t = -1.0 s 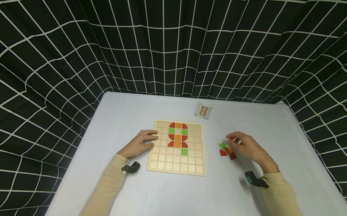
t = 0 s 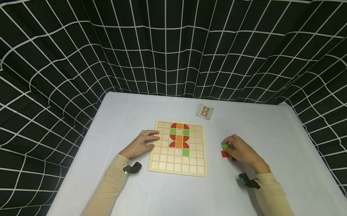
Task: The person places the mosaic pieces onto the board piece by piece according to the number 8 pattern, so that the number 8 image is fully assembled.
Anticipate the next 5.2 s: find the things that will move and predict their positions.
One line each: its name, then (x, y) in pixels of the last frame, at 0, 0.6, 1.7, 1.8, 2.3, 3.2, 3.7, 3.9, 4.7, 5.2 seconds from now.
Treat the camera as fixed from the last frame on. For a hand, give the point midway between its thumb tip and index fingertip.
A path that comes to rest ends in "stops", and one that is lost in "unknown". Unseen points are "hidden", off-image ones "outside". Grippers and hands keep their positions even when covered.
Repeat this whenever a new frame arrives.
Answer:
green square tile: (225, 146) (227, 142) (199, 131) (197, 131) (186, 133) (176, 143) (172, 149) stops
right hand: (227, 148) (228, 143) (204, 130) (202, 130) (191, 132) (181, 142) (176, 148) stops

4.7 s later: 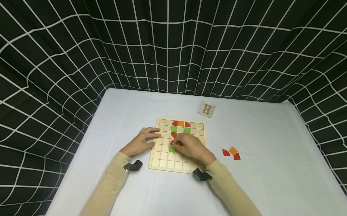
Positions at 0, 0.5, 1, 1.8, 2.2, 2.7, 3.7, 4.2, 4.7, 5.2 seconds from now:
red quarter-circle tile: (226, 153) (226, 153) (226, 153) (226, 153) (226, 153) (226, 152) (224, 143) (212, 141) (202, 142) (194, 146)
right hand: (176, 147) (177, 145) (198, 136) (228, 141) (227, 149) (228, 154) (224, 146) (216, 142) (207, 144) (200, 147)

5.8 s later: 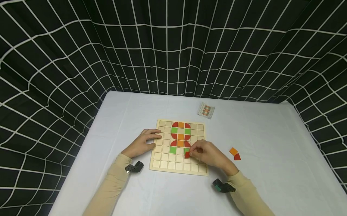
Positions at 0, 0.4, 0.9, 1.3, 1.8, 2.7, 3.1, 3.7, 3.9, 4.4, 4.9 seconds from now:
right hand: (193, 154) (192, 157) (192, 158) (191, 152) (192, 147) (223, 136) (233, 141) (235, 146) (235, 147) (235, 153) (235, 148)

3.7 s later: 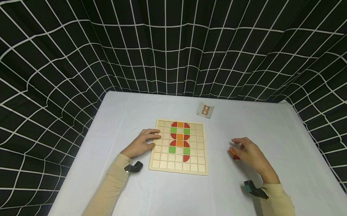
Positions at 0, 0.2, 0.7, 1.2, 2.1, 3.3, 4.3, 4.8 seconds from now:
orange square tile: (232, 152) (232, 152) (232, 151) (232, 147) (213, 135) (182, 144) (179, 158) (179, 158)
right hand: (234, 145) (234, 146) (234, 152) (234, 148) (219, 135) (189, 143) (185, 156) (185, 156)

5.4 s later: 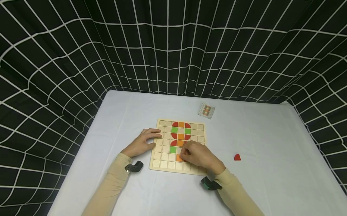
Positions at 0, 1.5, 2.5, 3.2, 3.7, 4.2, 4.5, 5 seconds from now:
red quarter-circle tile: (237, 157) (237, 157) (237, 157) (237, 157) (238, 157) (238, 156) (234, 154) (229, 149)
right hand: (186, 157) (216, 136) (236, 144) (237, 155) (238, 158) (238, 157) (237, 155) (232, 150)

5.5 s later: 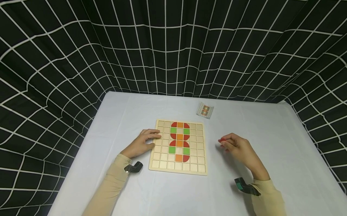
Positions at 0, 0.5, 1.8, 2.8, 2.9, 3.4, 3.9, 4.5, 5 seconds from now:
red quarter-circle tile: (222, 140) (219, 137) (197, 131) (174, 144) (174, 146) (171, 155) stops
right hand: (225, 142) (223, 138) (200, 130) (177, 143) (176, 144) (172, 153) (171, 156) stops

